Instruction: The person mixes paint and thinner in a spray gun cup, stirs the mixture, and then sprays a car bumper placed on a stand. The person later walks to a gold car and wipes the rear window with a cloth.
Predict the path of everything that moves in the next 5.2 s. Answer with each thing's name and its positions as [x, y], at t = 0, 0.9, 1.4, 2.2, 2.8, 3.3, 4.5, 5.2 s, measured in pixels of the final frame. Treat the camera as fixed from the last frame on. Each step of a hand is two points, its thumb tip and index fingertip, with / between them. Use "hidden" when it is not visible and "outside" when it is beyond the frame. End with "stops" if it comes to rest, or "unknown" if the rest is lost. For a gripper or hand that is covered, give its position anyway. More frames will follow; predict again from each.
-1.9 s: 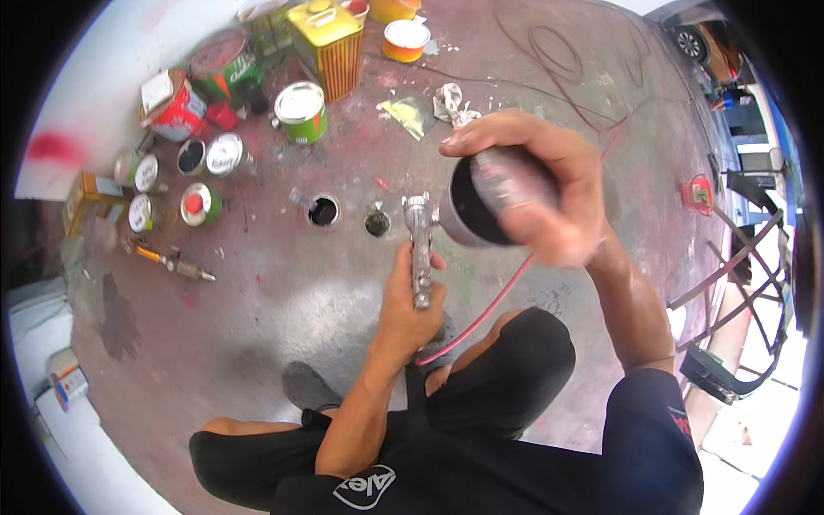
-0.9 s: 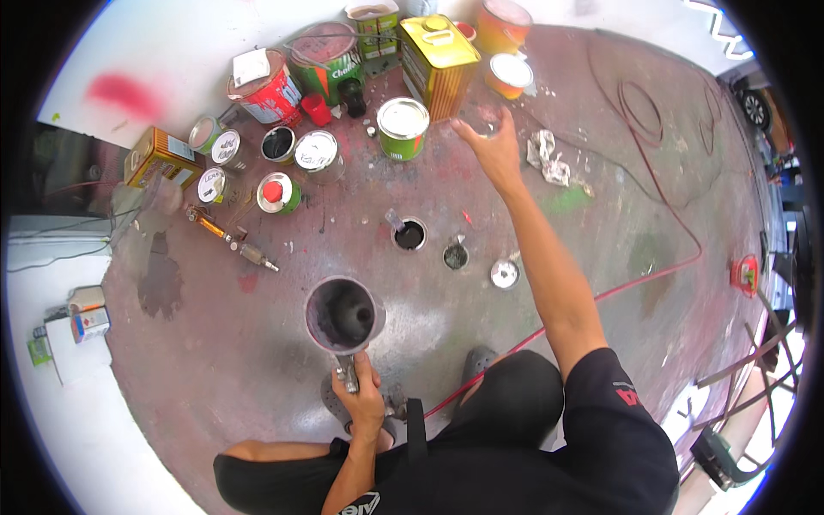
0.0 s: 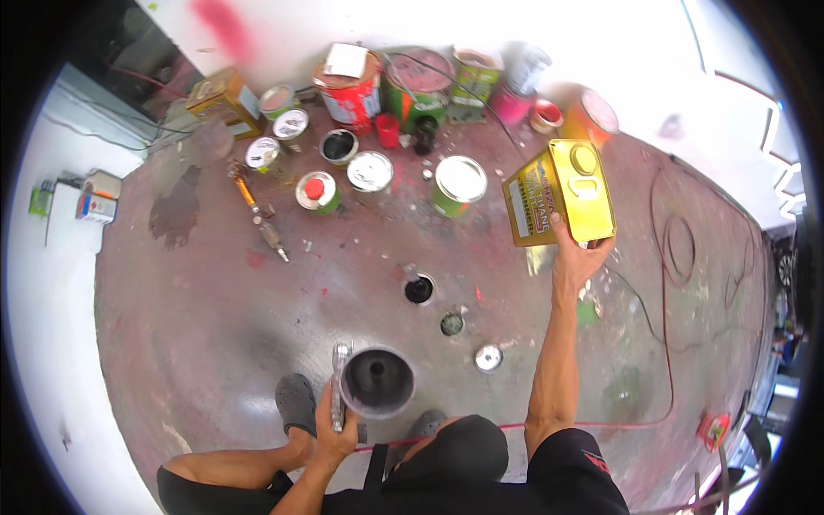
metal spray gun with cup: [367, 384] [505, 375] [515, 393] [505, 384] [456, 366] [361, 370] [365, 339] [351, 341]
yellow rectangular thinner can: [560, 193] [608, 438] [606, 454] [602, 442] [583, 319] [533, 165] stops
flat metal stirring stick: [411, 274] [411, 274] [411, 274] [411, 274] [411, 274] [411, 274] [437, 275] [432, 269]
left hand: [352, 406]/[342, 382] [465, 397]/[454, 366] [471, 408]/[469, 378] [463, 400]/[459, 371] [421, 383]/[418, 356] [351, 390]/[343, 368] [347, 374]/[341, 359] [336, 372]/[335, 366]
right hand: [557, 216]/[603, 212] [578, 472]/[649, 450] [576, 485]/[649, 468] [582, 474]/[651, 459] [577, 358]/[623, 335] [528, 171]/[573, 167] [430, 277]/[437, 279] [428, 270]/[434, 273]

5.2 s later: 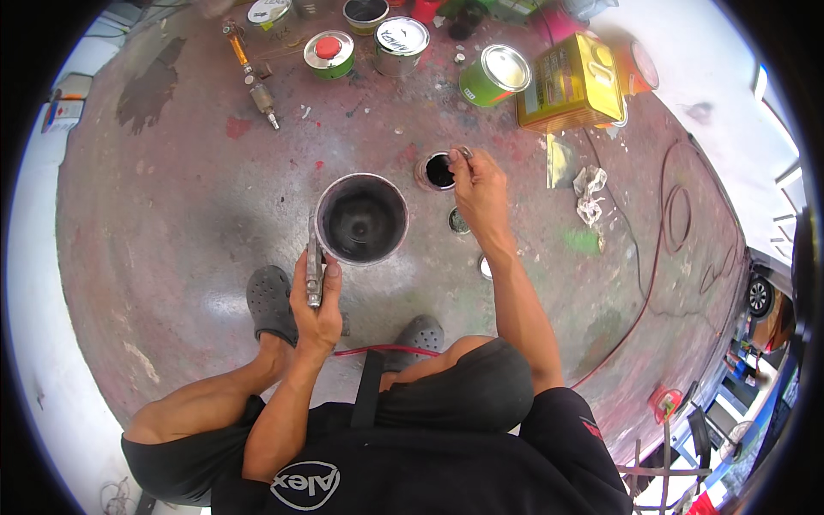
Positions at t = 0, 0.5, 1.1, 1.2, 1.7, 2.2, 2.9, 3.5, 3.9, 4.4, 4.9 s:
metal spray gun with cup: [353, 227] [346, 226] [332, 247] [350, 240] [484, 255] [492, 260] [494, 266] stops
small open tin of black paint: [438, 171] [438, 171] [542, 249] [573, 267] [642, 322] [634, 349] [638, 360] [651, 370] [658, 371] [645, 380] [633, 387]
flat metal stirring stick: [461, 154] [470, 167] [601, 244] [637, 259] [709, 296] [693, 325] [675, 336] [626, 358] [619, 370] [659, 336] [694, 299]
left hand: [330, 265]/[328, 258] [328, 265]/[326, 266] [326, 281]/[317, 254] [336, 278]/[328, 252] [430, 278]/[420, 244] [435, 285]/[426, 247] [441, 287]/[432, 250] [441, 286]/[435, 253] stops
right hand: [457, 154]/[460, 161] [424, 198]/[469, 176] [489, 272]/[588, 216] [519, 286]/[623, 234] [611, 336]/[684, 290] [600, 368]/[660, 328] [617, 357]/[666, 349] [624, 370]/[646, 367] [632, 376]/[641, 370] unknown

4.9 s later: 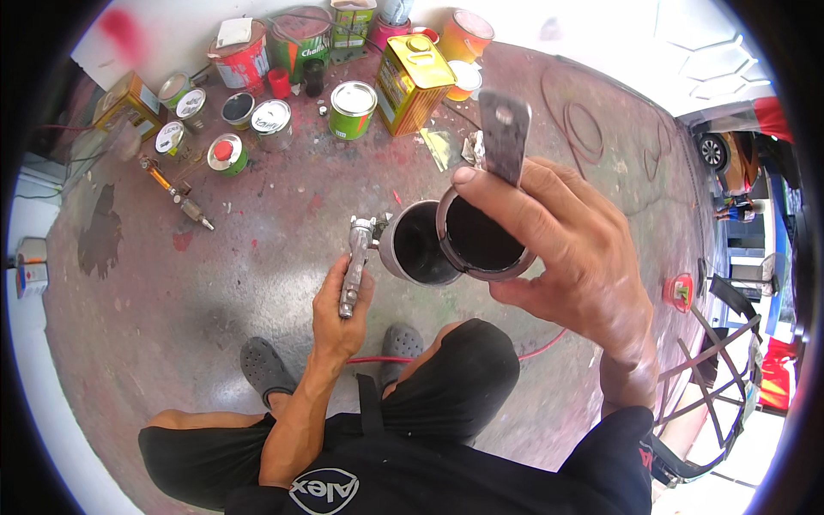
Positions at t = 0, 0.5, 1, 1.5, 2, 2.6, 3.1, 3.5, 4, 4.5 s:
metal spray gun with cup: [402, 246] [401, 260] [327, 248] [281, 299] [295, 288] [296, 280] [300, 274] [321, 261] [413, 262] [416, 269]
small open tin of black paint: [488, 232] [476, 206] [369, 145] [318, 153] stops
flat metal stirring stick: [503, 144] [455, 129] [394, 97] [336, 132] [325, 144] [336, 181] [356, 166] [436, 149] [472, 257] [471, 279]
left hand: [367, 280]/[355, 260] [365, 287]/[353, 265] [309, 282]/[299, 263] [281, 327]/[276, 315] [289, 318]/[279, 301] [293, 314]/[281, 298] [297, 311]/[288, 295] [307, 296]/[293, 279] [372, 283]/[356, 255] [371, 287]/[359, 259]
right hand: [509, 260]/[464, 185] [507, 251]/[443, 160] [368, 179]/[371, 105] [310, 171]/[329, 130] [325, 152]/[321, 144] [368, 211]/[344, 193] [379, 170]/[371, 173] [490, 158]/[488, 146] [478, 272]/[467, 238] [479, 285]/[472, 255]

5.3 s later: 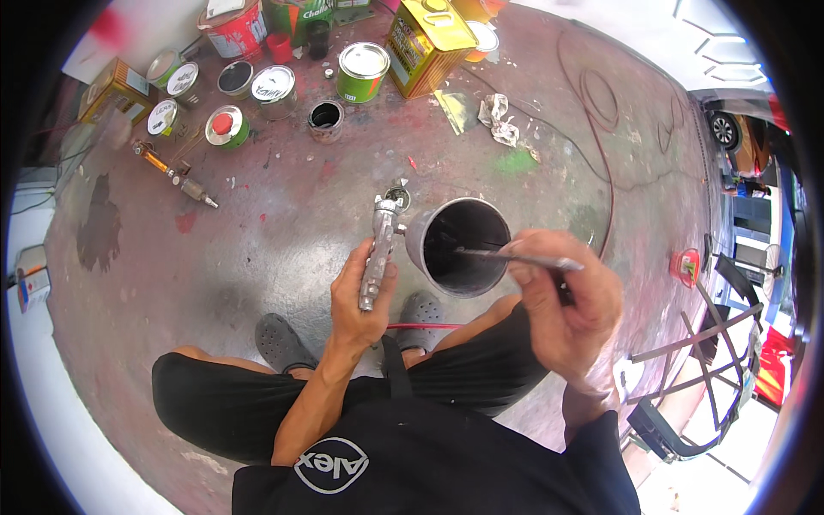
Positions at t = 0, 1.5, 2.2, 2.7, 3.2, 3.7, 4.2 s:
flat metal stirring stick: [518, 257] [507, 252] [503, 256] [502, 243] [507, 233] [517, 227] [527, 234]
right hand: [517, 267]/[515, 244] [515, 249]/[512, 229] [503, 259]/[498, 237] [499, 251]/[492, 234] [506, 241]/[499, 224] [511, 242]/[505, 220] [518, 256]/[515, 237]

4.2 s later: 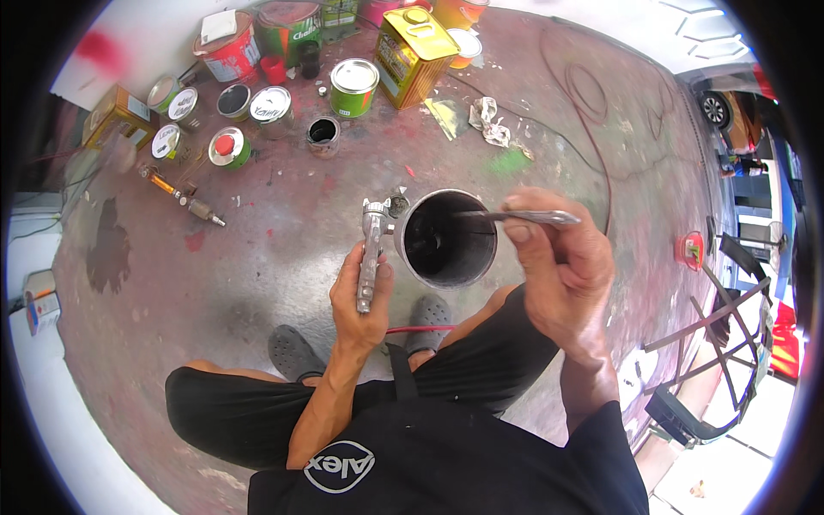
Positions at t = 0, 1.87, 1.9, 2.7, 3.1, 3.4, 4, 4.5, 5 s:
metal spray gun with cup: [426, 241] [416, 243] [418, 241] [337, 210] [302, 222] [315, 214] [392, 197] [408, 200] [407, 199]
yellow rectangular thinner can: [415, 57] [415, 57] [415, 57] [416, 49] [407, 58] [442, 89] [551, 168] [558, 188] [537, 158]
flat metal stirring stick: [515, 215] [534, 223] [530, 218] [345, 144] [301, 158] [316, 151] [429, 127] [456, 133] [452, 134]
left hand: [386, 269]/[369, 243] [379, 271]/[366, 248] [380, 271]/[367, 248] [327, 253]/[316, 243] [301, 263]/[290, 257] [309, 258]/[297, 251] [372, 248]/[350, 233] [385, 251]/[360, 231] [383, 245]/[360, 228]
right hand: [509, 236]/[504, 218] [592, 217]/[580, 188] [582, 209]/[568, 182] [420, 69]/[464, 49] [413, 64]/[450, 47] [463, 107]/[501, 78] [563, 235]/[629, 153] [563, 265]/[642, 172] [549, 218]/[606, 150]

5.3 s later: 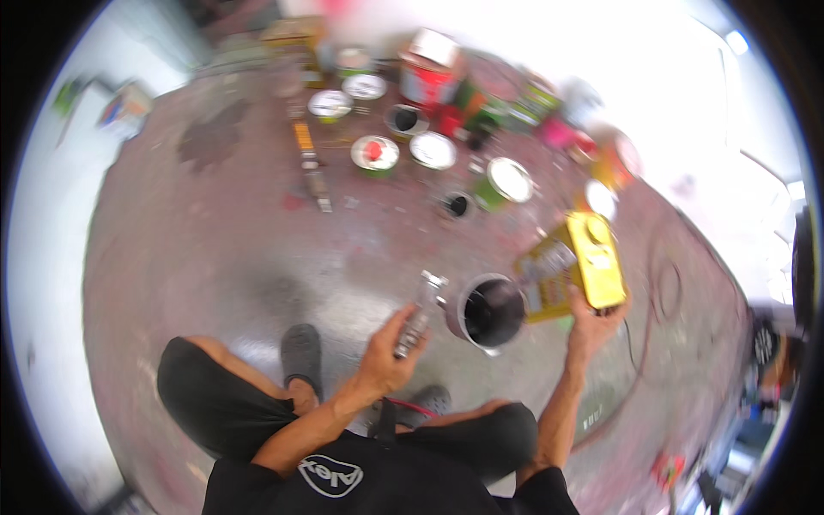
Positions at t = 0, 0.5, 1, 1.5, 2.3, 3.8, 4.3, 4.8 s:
metal spray gun with cup: [466, 312] [446, 299] [500, 318] [517, 351] [499, 337] [352, 280] stops
yellow rectangular thinner can: [573, 268] [568, 207] stops
flat metal stirring stick: [534, 273] [485, 256] [579, 315] [589, 422] [608, 441] [516, 176] [478, 208] [478, 217]
left hand: [427, 334]/[416, 309] [409, 328]/[395, 303] [461, 337]/[453, 305] [475, 361]/[470, 328] [454, 352]/[449, 325] [348, 313]/[357, 318] stops
right hand: [579, 289]/[619, 279] [570, 201]/[595, 207] [599, 309]/[593, 284] [570, 391]/[571, 385] [631, 454]/[633, 433] [515, 190]/[509, 187] [485, 215]/[482, 217] [483, 220]/[479, 222]

